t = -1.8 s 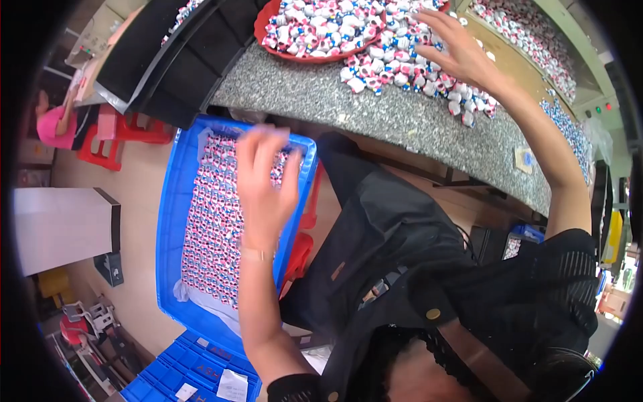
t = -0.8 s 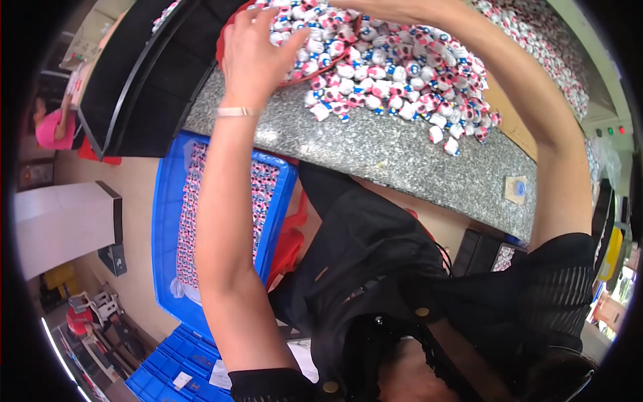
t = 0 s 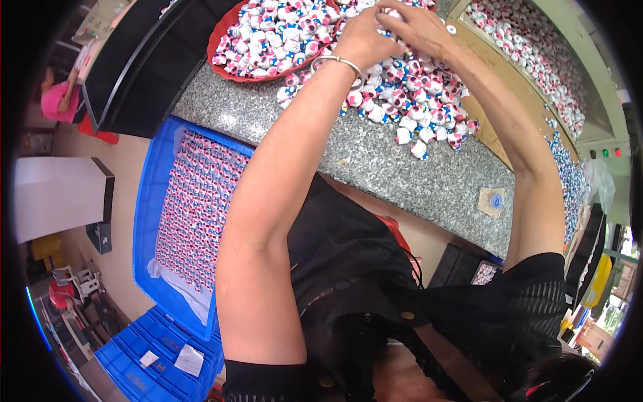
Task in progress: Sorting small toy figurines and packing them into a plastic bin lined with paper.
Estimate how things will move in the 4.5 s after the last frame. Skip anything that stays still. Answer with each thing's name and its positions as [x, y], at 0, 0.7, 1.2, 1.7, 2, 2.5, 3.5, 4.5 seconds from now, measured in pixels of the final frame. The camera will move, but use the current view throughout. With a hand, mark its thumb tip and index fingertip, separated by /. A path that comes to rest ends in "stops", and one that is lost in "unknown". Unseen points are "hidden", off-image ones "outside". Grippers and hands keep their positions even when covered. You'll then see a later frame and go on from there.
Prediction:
handful of toy figurines: [392, 25] outside [177, 207] [176, 261] [184, 257] [191, 263] [205, 270] [200, 269]
white, pink and blue figurine: hidden hidden hidden [172, 263] [169, 282] [207, 295] hidden hidden
left hand: [405, 44]/[389, 11] outside [183, 227]/[164, 210] [167, 266]/[156, 261] [175, 282]/[164, 275] [211, 296]/[205, 291] [189, 280]/[180, 281] [195, 277]/[187, 275]
right hand: [383, 16]/[386, 13] outside [180, 187]/[175, 199] [176, 240]/[176, 250] [176, 246]/[175, 258] [178, 253]/[184, 268] [192, 263]/[196, 271] [189, 263]/[193, 272]

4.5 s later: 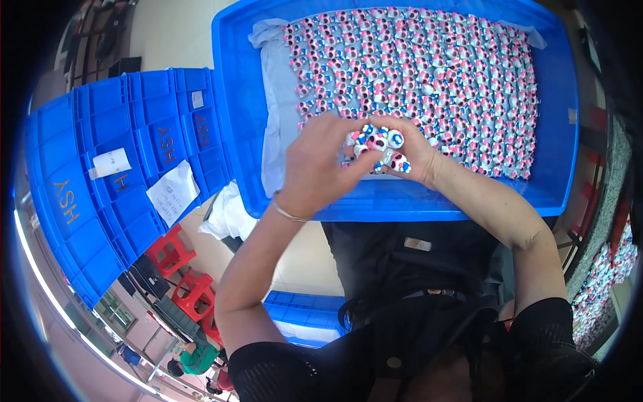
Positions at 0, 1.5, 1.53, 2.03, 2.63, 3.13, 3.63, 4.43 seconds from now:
handful of toy figurines: [381, 148] [384, 131] [382, 132] [385, 132] [395, 125] [398, 117] [399, 116] [403, 115]
white, pink and blue figurine: hidden [322, 133] [314, 139] [327, 164] hidden hidden hidden hidden
white, pink and blue figurine: hidden [356, 117] [354, 118] [360, 119] [371, 108] [374, 101] [374, 98] [379, 97]
left hand: [368, 153]/[360, 134] [321, 141]/[317, 122] [315, 149]/[314, 132] [318, 176]/[325, 172] [313, 126]/[289, 110] [304, 42]/[281, 35] [304, 34]/[289, 26] [310, 97]/[289, 81]
right hand: [373, 117]/[353, 127] [383, 97]/[354, 104] [382, 97]/[353, 105] [386, 99]/[358, 104] [398, 92]/[374, 96] [403, 88]/[380, 90] [405, 85]/[380, 86] [408, 85]/[383, 86]

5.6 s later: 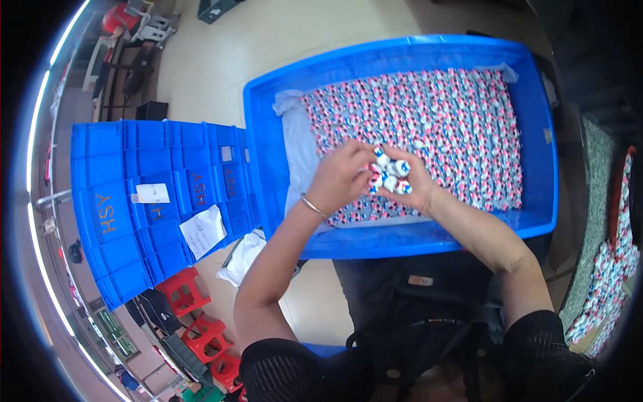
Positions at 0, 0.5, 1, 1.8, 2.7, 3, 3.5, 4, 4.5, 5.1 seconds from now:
handful of toy figurines: [389, 173] [389, 167] [393, 163] [386, 159] [390, 157] [386, 156] [387, 158] stops
white, pink and blue figurine: [368, 161] [297, 103] [303, 102] hidden hidden hidden hidden hidden hidden hidden
white, pink and blue figurine: hidden [379, 149] [384, 147] [373, 141] [301, 102] stops
white, pink and blue figurine: hidden hidden hidden [371, 165] [375, 156] [370, 155] [298, 127] [307, 113] hidden hidden
white, pink and blue figurine: hidden hidden hidden hidden [378, 143] [371, 144] [370, 146] [372, 143] [312, 133] [310, 127]
left hand: [368, 169]/[373, 153] [297, 110]/[297, 98] [301, 108]/[301, 97] [374, 152]/[371, 136] [311, 110]/[303, 102] [374, 164]/[371, 153] [304, 125]/[299, 124] [360, 146]/[362, 132] [313, 140]/[309, 130] [372, 153]/[369, 138]
right hand: [389, 145]/[376, 152] [386, 139]/[365, 145] [390, 138]/[371, 142] [386, 134]/[371, 142] [388, 125]/[363, 129] [381, 126]/[356, 130] [383, 127]/[357, 133] [385, 127]/[360, 130] [382, 129]/[356, 133] [381, 131]/[359, 135]

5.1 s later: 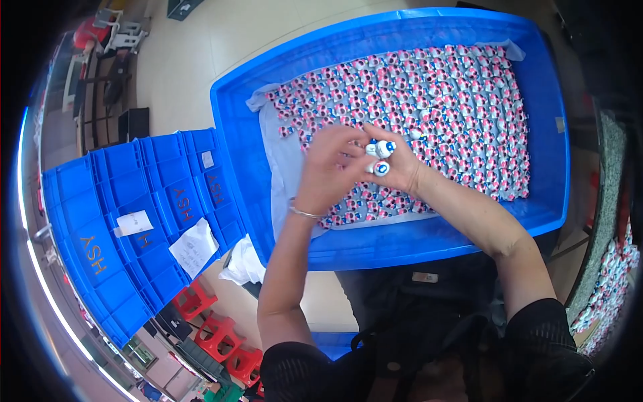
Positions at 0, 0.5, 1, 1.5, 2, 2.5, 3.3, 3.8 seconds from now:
handful of toy figurines: [381, 157] [375, 165] [377, 162] [372, 156] [367, 158] [363, 160] hidden hidden
white, pink and blue figurine: [385, 149] [289, 143] [286, 137] [290, 141] hidden hidden hidden hidden
white, pink and blue figurine: hidden [382, 173] [385, 171] [338, 155] [287, 152] [290, 152] hidden hidden
white, pink and blue figurine: hidden hidden hidden [378, 163] [370, 164] [367, 167] [290, 166] hidden
white, pink and blue figurine: hidden hidden hidden [368, 150] [362, 152] [360, 153] [359, 159] [343, 158]
left hand: [361, 152]/[356, 136] [296, 148]/[292, 133] [297, 146]/[288, 135] [342, 163]/[341, 146] [292, 157]/[282, 150] [367, 177]/[370, 161] [293, 168]/[289, 160] [337, 169]/[339, 157]
right hand: [369, 124]/[343, 131] [367, 126]/[337, 138] [368, 126]/[338, 138] [372, 124]/[341, 134] [371, 124]/[339, 135] [368, 129]/[340, 143] [369, 126]/[336, 143] [366, 137]/[336, 159]

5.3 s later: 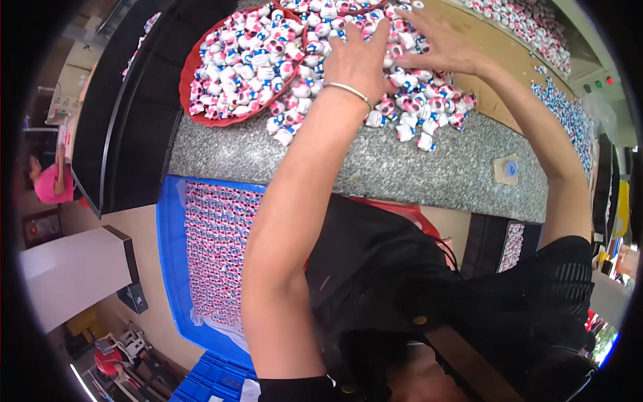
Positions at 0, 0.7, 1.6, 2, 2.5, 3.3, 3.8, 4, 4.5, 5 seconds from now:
handful of toy figurines: [398, 45] [413, 17] [188, 244] [201, 312] [224, 310] [232, 309] [234, 310] [234, 312] [229, 308] [234, 311]
white, pink and blue figurine: hidden hidden hidden [196, 336] [233, 329] [238, 320] hidden hidden hidden hidden
white, pink and blue figurine: hidden hidden hidden hidden [230, 304] [238, 305] [240, 306] [241, 307] [225, 312] [256, 328]
white, pink and blue figurine: hidden hidden hidden hidden [203, 321] [211, 321] stops
left hand: [384, 83]/[383, 25] [428, 13]/outside [176, 266]/[167, 264] [195, 342]/[189, 334] [234, 329]/[227, 325] [240, 321]/[241, 325] [248, 326]/[243, 324] [242, 331]/[237, 329] [230, 319]/[225, 315] [260, 330]/[252, 328]
right hand: [401, 68]/[399, 12] outside [196, 202]/[185, 223] [198, 283]/[194, 300] [210, 293]/[211, 313] [216, 294]/[220, 312] stops

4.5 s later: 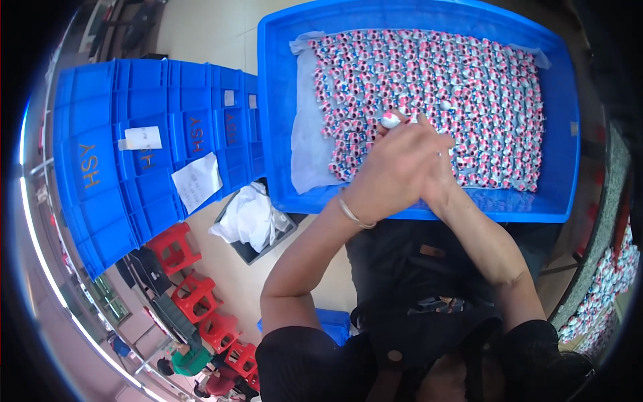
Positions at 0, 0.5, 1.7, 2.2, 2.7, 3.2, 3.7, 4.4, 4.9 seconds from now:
handful of toy figurines: [407, 131] [408, 145] [405, 157] [411, 153] [414, 154] [414, 151] [412, 143] [417, 150] [419, 149]
white, pink and blue figurine: [439, 153] [324, 145] hidden hidden hidden hidden hidden hidden hidden
white, pink and blue figurine: [390, 120] [395, 118] [316, 149] [333, 159] hidden hidden hidden hidden hidden
white, pink and blue figurine: hidden hidden [396, 174] [398, 165] [321, 168] hidden hidden hidden hidden
white, pink and blue figurine: hidden hidden hidden hidden [398, 168] [394, 163] [330, 148] [325, 175] hidden
left hand: [421, 160]/[430, 149] [323, 152]/[321, 139] [319, 165]/[322, 156] [399, 174]/[397, 154] [315, 172]/[320, 161] [392, 170]/[383, 155] [342, 163]/[341, 146] [318, 177]/[320, 177] [316, 169]/[316, 159]

